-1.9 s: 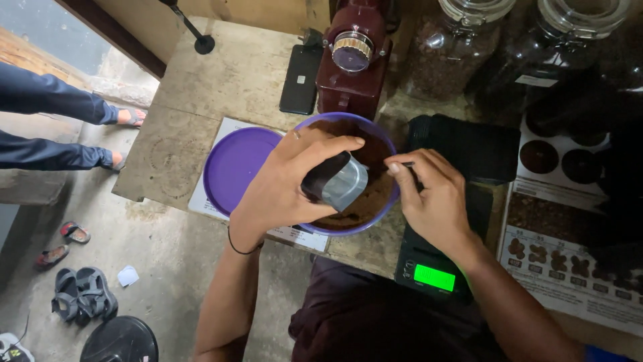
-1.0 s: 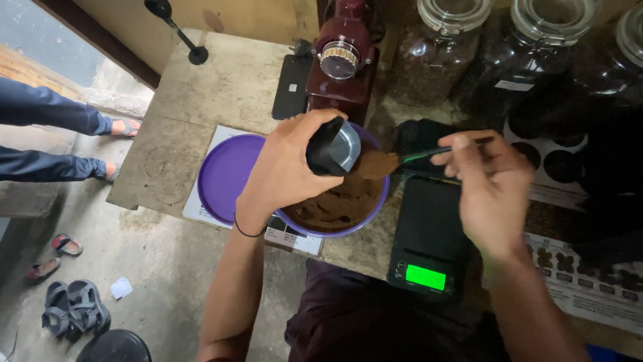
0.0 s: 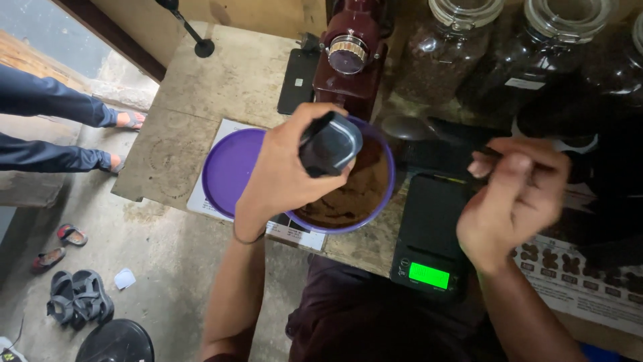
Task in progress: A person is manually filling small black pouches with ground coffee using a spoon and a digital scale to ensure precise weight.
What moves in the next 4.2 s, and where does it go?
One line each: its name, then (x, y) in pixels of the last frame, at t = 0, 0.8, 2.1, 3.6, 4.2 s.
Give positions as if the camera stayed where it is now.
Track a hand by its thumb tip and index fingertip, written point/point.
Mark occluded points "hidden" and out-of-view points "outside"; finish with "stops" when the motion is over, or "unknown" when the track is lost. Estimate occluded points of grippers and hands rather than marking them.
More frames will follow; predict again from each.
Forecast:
small black foil-lined pouch: (330, 145) (286, 193) stops
black spoon: (447, 140) (369, 163) (311, 200) (378, 157) (308, 206)
left hand: (351, 168)/(342, 114) (304, 216)/(291, 165) (307, 214)/(292, 170) (307, 212)/(287, 164) (304, 215)/(287, 167)
right hand: (520, 155)/(508, 150) (367, 160)/(364, 163) (313, 195)/(301, 206) (403, 143)/(389, 148) (318, 206)/(305, 219)

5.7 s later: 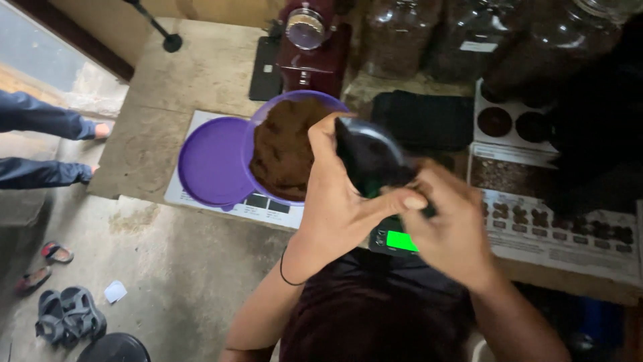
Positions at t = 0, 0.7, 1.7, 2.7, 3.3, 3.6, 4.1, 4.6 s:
small black foil-lined pouch: (372, 159) (440, 175) (430, 173) (416, 187) (263, 206) (249, 190) (262, 169) (263, 165)
black spoon: hidden (335, 143) (335, 143) (335, 143) (329, 144) (318, 145) (339, 129) (287, 157)
left hand: (419, 202)/(354, 126) (422, 170)/(412, 178) (392, 176)/(392, 147) (460, 213)/(412, 145) (297, 222)/(268, 190) (279, 200)/(248, 176) (286, 182)/(252, 159) (286, 181)/(253, 158)
right hand: (396, 190)/(409, 208) (475, 177)/(474, 172) (492, 167)/(473, 171) (443, 205)/(427, 223) (338, 141)/(343, 129) (317, 135)/(315, 138) (358, 109)/(350, 115) (292, 145)/(284, 154)

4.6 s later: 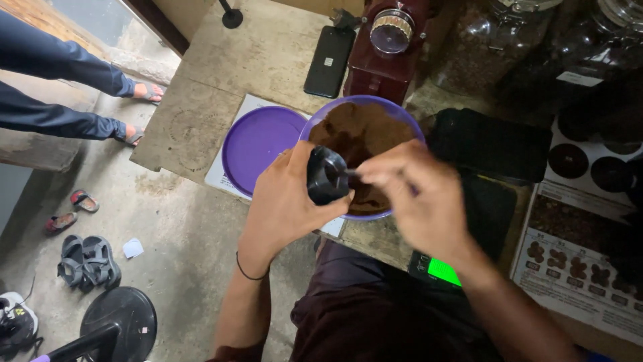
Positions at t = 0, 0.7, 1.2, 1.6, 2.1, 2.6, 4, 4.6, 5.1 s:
small black foil-lined pouch: (328, 175) (314, 188) (430, 226) (522, 213) (505, 219) (491, 217) (507, 237) (365, 257) (317, 207)
black spoon: (357, 174) (395, 156) (393, 153) stops
left hand: (348, 197)/(318, 166) (352, 203)/(316, 172) (492, 275)/(435, 196) (548, 233)/(535, 169) (483, 208)/(483, 208) (454, 208)/(467, 180) (547, 280)/(511, 183) (399, 289)/(380, 232) (343, 226)/(312, 193)
right hand: (374, 168)/(362, 175) (399, 148)/(393, 151) (464, 265)/(465, 250) (537, 220)/(541, 211) (531, 224)/(536, 220) (555, 225)/(546, 223) (540, 267)/(519, 253) (435, 162)/(447, 145) (410, 139)/(405, 144)

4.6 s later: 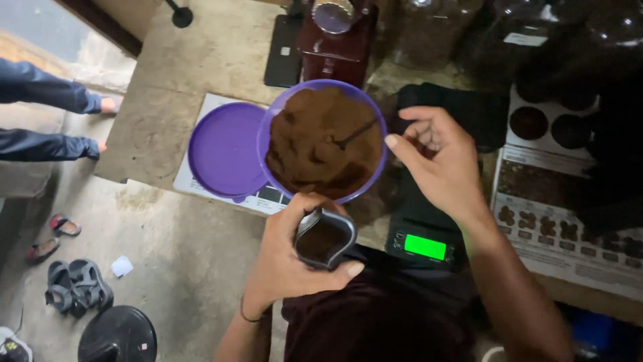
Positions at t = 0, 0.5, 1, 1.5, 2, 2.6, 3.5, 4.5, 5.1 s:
small black foil-lined pouch: (323, 238) (277, 196) (282, 179) (279, 174) (270, 172) (274, 170) (306, 204) (468, 184) (456, 184)
black spoon: (355, 135) (355, 131) (373, 119) (318, 180) (347, 128) (346, 135) (356, 133) stops
left hand: (359, 265)/(336, 211) (307, 212)/(270, 182) (308, 193)/(274, 166) (307, 190)/(270, 161) (299, 184)/(262, 159) (303, 185)/(263, 156) (351, 224)/(304, 175) (441, 177)/(443, 176) (420, 183)/(425, 149)
right hand: (391, 137)/(401, 118) (363, 116)/(359, 122) (401, 92)/(397, 100) (332, 171)/(322, 181) (350, 118)/(349, 120) (376, 110)/(374, 116) (387, 138)/(384, 128) (489, 182)/(495, 179) (520, 181)/(509, 185)

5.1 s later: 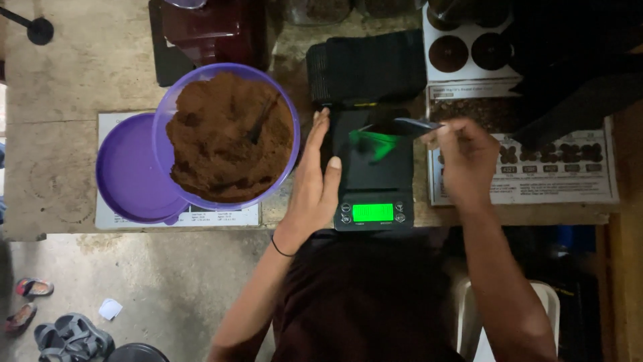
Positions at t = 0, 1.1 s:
small black foil-lined pouch: (383, 143) (371, 164)
left hand: (334, 156)/(330, 118) (414, 192)/(352, 105)
right hand: (442, 122)/(434, 129) (402, 181)/(405, 173)

